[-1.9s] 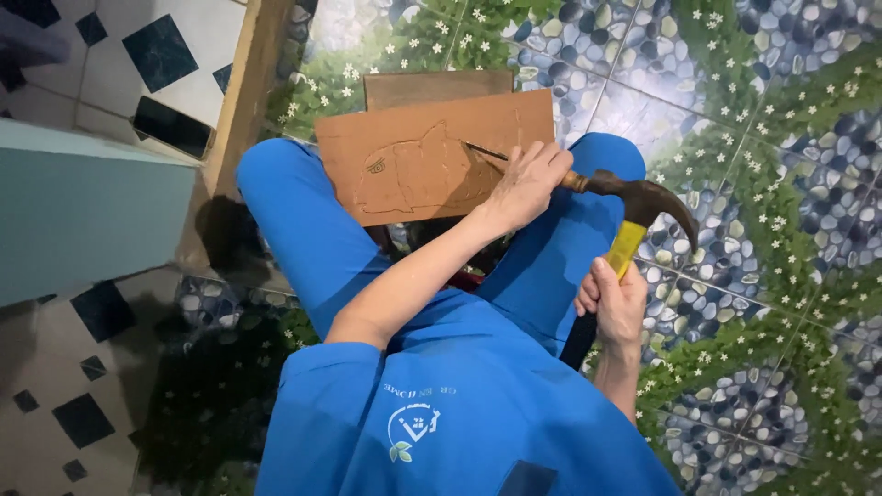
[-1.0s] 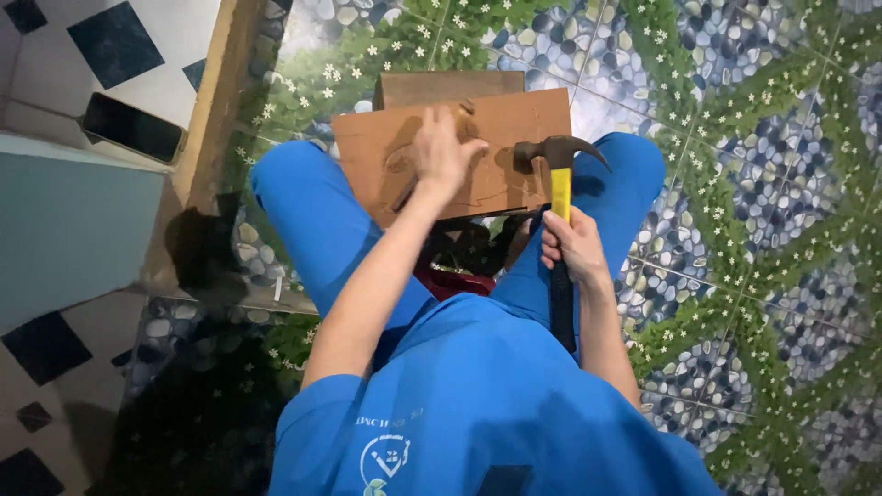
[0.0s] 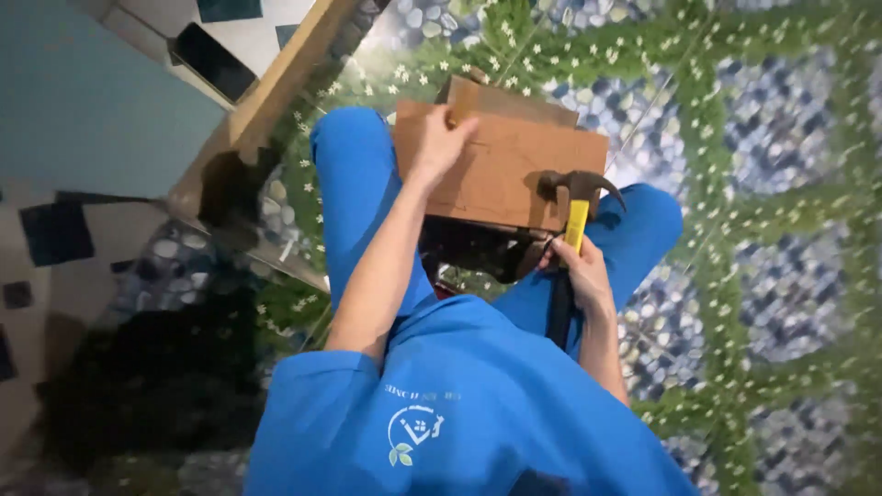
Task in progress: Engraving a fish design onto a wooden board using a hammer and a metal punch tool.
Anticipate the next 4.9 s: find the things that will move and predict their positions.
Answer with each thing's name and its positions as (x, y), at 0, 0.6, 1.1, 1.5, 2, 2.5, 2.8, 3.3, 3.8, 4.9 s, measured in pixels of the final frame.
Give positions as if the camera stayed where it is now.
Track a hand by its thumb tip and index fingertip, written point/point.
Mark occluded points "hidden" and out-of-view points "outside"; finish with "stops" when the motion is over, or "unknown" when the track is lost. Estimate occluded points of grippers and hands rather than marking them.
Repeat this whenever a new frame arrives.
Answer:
claw hammer with yellow and black handle: (575, 231) (568, 226) (569, 222) (571, 220) (585, 230) (613, 253) (620, 259) (643, 274) (622, 266) (642, 262)
metal chisel punch with wooden handle: (452, 121) (503, 205) (498, 256) (472, 220) (518, 205) (518, 192) (520, 192) (521, 187) (520, 186) (529, 176)
left hand: (481, 119)/(464, 113) (546, 215)/(527, 215) (536, 255)/(528, 254) (489, 224)/(463, 168) (564, 222)/(545, 219) (552, 213)/(545, 200) (541, 215)/(547, 199) (545, 205)/(543, 192) (550, 203)/(544, 191) (558, 179)/(552, 182)
right hand: (551, 239)/(550, 243) (545, 234)/(544, 237) (545, 229)/(545, 233) (548, 229)/(547, 231) (566, 237)/(565, 247) (594, 260)/(588, 269) (603, 265)/(597, 274) (621, 277)/(609, 284) (602, 276)/(593, 289) (617, 265)/(611, 279)

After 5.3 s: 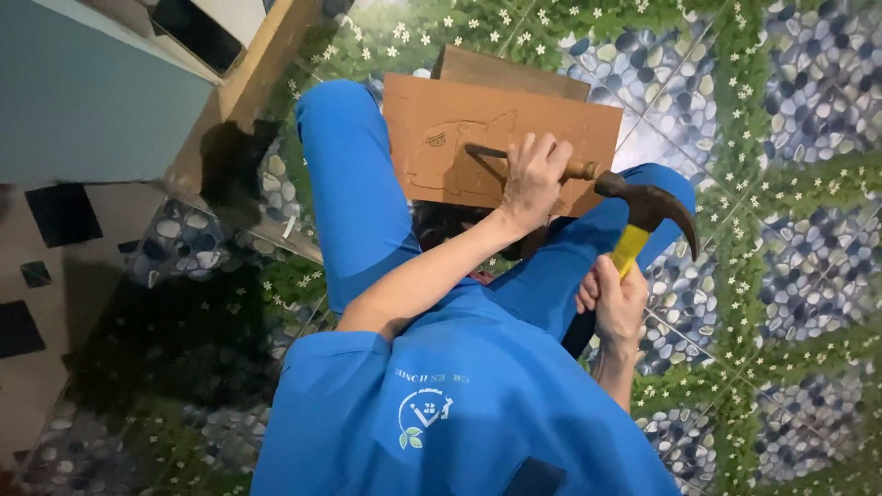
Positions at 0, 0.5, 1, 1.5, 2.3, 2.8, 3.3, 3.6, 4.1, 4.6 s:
claw hammer with yellow and black handle: (627, 251) (648, 251) (631, 269) (619, 267) (660, 270) (632, 261) (590, 259) (620, 262) (648, 264) (645, 273)
metal chisel punch with wooden handle: (531, 161) (534, 157) (531, 176) (524, 173) (531, 169) (526, 172) (529, 169) (531, 172) (528, 166) (513, 107)
left hand: (561, 168)/(561, 165) (559, 174)/(561, 161) (558, 197)/(561, 186) (553, 197)/(552, 188) (559, 188)/(559, 184) (563, 189)/(555, 187) (567, 178)/(559, 177) (574, 184)/(560, 180) (563, 169)/(557, 177) (547, 90)/(557, 84)
right hand: (604, 256)/(599, 273) (624, 256)/(617, 269) (612, 272)/(602, 287) (597, 271)/(589, 286) (634, 272)/(625, 289) (610, 267)/(606, 281) (573, 264)/(573, 278) (600, 267)/(595, 277) (623, 269)/(615, 279) (622, 276)/(614, 291)

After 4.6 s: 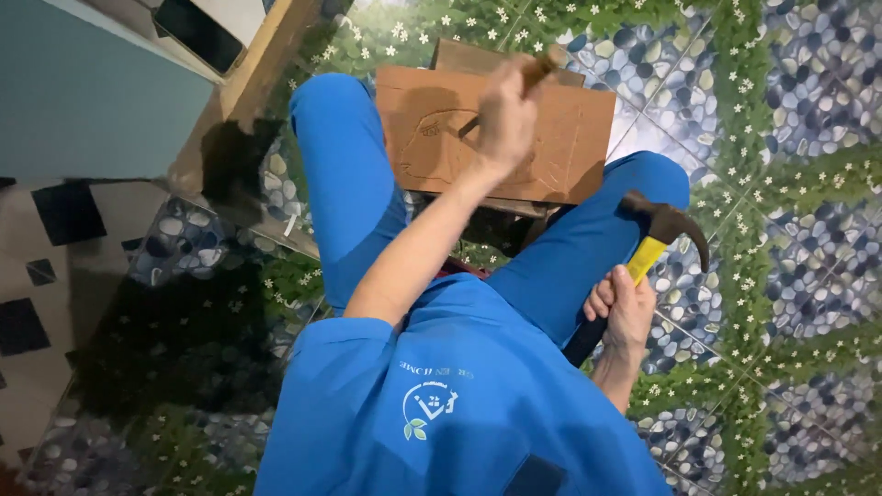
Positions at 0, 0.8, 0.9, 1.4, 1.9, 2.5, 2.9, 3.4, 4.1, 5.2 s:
claw hammer with yellow and black handle: (642, 262) (626, 254) stops
metal chisel punch with wooden handle: (507, 96) (458, 208) (469, 212) (477, 168) (435, 103) (434, 101) (425, 95) (421, 110) (445, 107) (422, 122)
left hand: (541, 79)/(550, 72) (483, 208)/(476, 153) (495, 218)/(498, 189) (518, 164)/(521, 153) (455, 85)/(448, 100) (447, 79)/(441, 96) (427, 82)/(429, 76) (424, 92)/(415, 109) (455, 112)/(460, 88) (428, 94)/(412, 112)
right hand: (620, 265)/(611, 281) (608, 259)/(599, 269) stops

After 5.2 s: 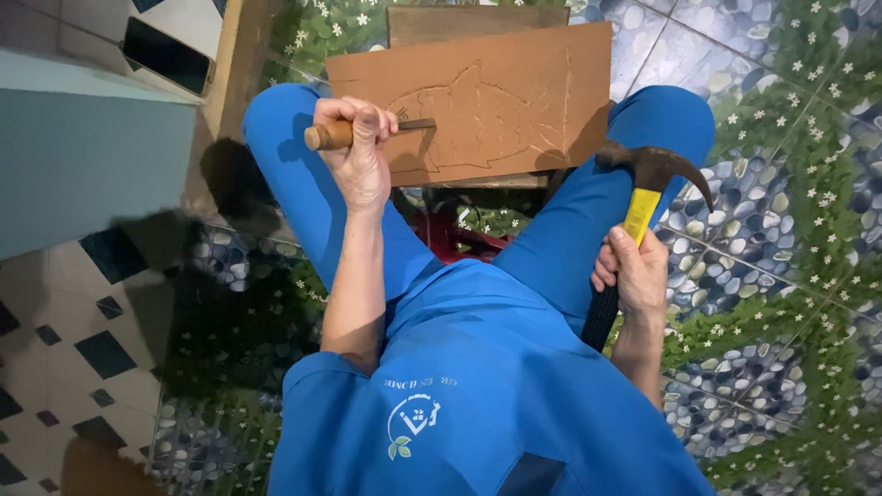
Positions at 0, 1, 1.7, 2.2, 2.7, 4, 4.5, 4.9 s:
claw hammer with yellow and black handle: (638, 219) (637, 218) (613, 202) (437, 175) (428, 177) (458, 159) (481, 146) (595, 165)
metal chisel punch with wooden handle: (369, 131) (370, 133) (371, 135) (386, 128) (379, 124) (391, 130) (394, 137) (398, 144)
left hand: (366, 101)/(357, 122) (371, 103)/(360, 128) (384, 106)/(370, 130) (418, 97)/(394, 120) (412, 98)/(391, 122) (394, 92)/(390, 104) (408, 79)/(402, 93) (455, 140)/(415, 147)
right hand: (616, 228)/(610, 239) (614, 227)/(608, 238) (588, 210)/(591, 236) (458, 197)/(453, 185) (441, 201)/(449, 184) (466, 188)/(478, 174) (493, 179)/(506, 174) (566, 180)/(578, 241)

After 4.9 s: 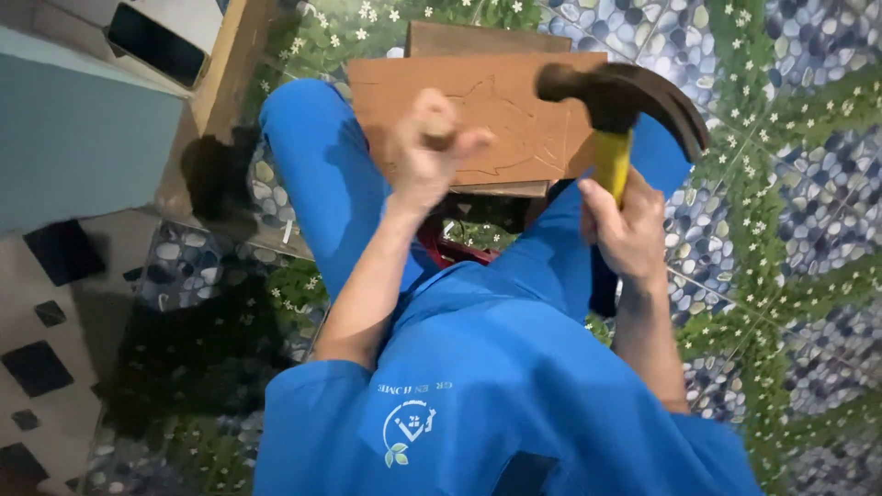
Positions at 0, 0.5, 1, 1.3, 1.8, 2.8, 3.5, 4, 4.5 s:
claw hammer with yellow and black handle: (612, 168) (650, 223) (634, 222) (639, 224) (645, 237) (637, 223) (641, 234) (623, 235) (640, 236)
metal chisel punch with wooden handle: (434, 138) (528, 182) (528, 167) (541, 164) (525, 152) (515, 148) (506, 141) stops
left hand: (488, 138)/(451, 141) (566, 206)/(564, 199) (585, 189)/(560, 178) (592, 180)/(581, 173) (581, 163)/(568, 156) (570, 150)/(550, 158) (559, 141)/(531, 154) (552, 142)/(536, 153) (563, 138)/(538, 149)
right hand: (586, 179)/(591, 237) (627, 229)/(621, 246) (611, 227)/(608, 246) (618, 229)/(613, 247) (624, 242)/(619, 261) (614, 234)/(610, 254) (616, 239)/(611, 256) (603, 246)/(599, 262) (615, 243)/(606, 256)

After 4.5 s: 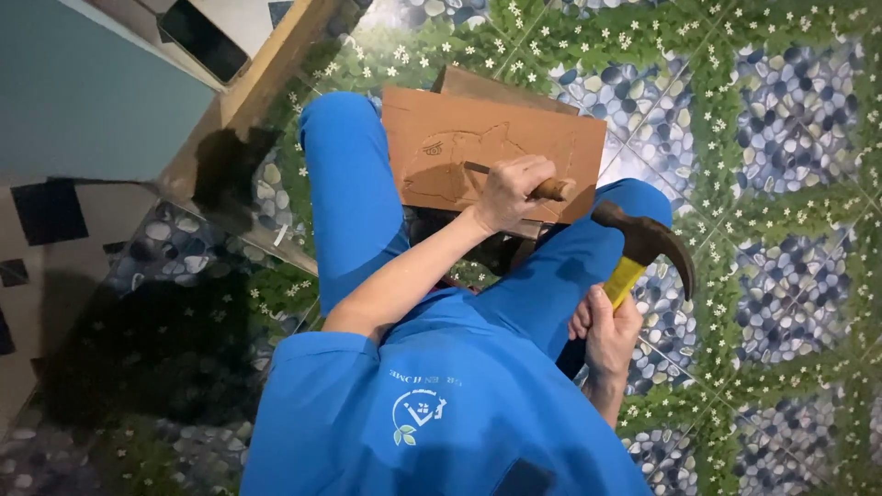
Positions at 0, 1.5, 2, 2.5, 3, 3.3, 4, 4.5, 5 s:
claw hammer with yellow and black handle: (622, 282) (636, 261) (633, 269) (650, 267) (644, 251) (640, 237) (632, 262) (627, 266) (633, 271)
metal chisel punch with wooden handle: (520, 179) (517, 159) (520, 174) (518, 165) (518, 163) (523, 158) (520, 191) (514, 192) (513, 187)
left hand: (566, 184)/(543, 190) (561, 159)/(544, 156) (567, 179)/(545, 186) (568, 161)/(545, 169) (567, 156)/(550, 166) (555, 147)/(552, 160) (560, 214)/(544, 206) (550, 214)/(537, 209) (557, 201)/(539, 204)
right hand: (599, 286)/(589, 296) (611, 262)/(602, 279) (610, 274)/(601, 289) (625, 269)/(614, 282) (616, 252)/(604, 270) (611, 240)/(601, 264) (606, 266)/(601, 284) (602, 271)/(595, 286) (610, 274)/(601, 286)

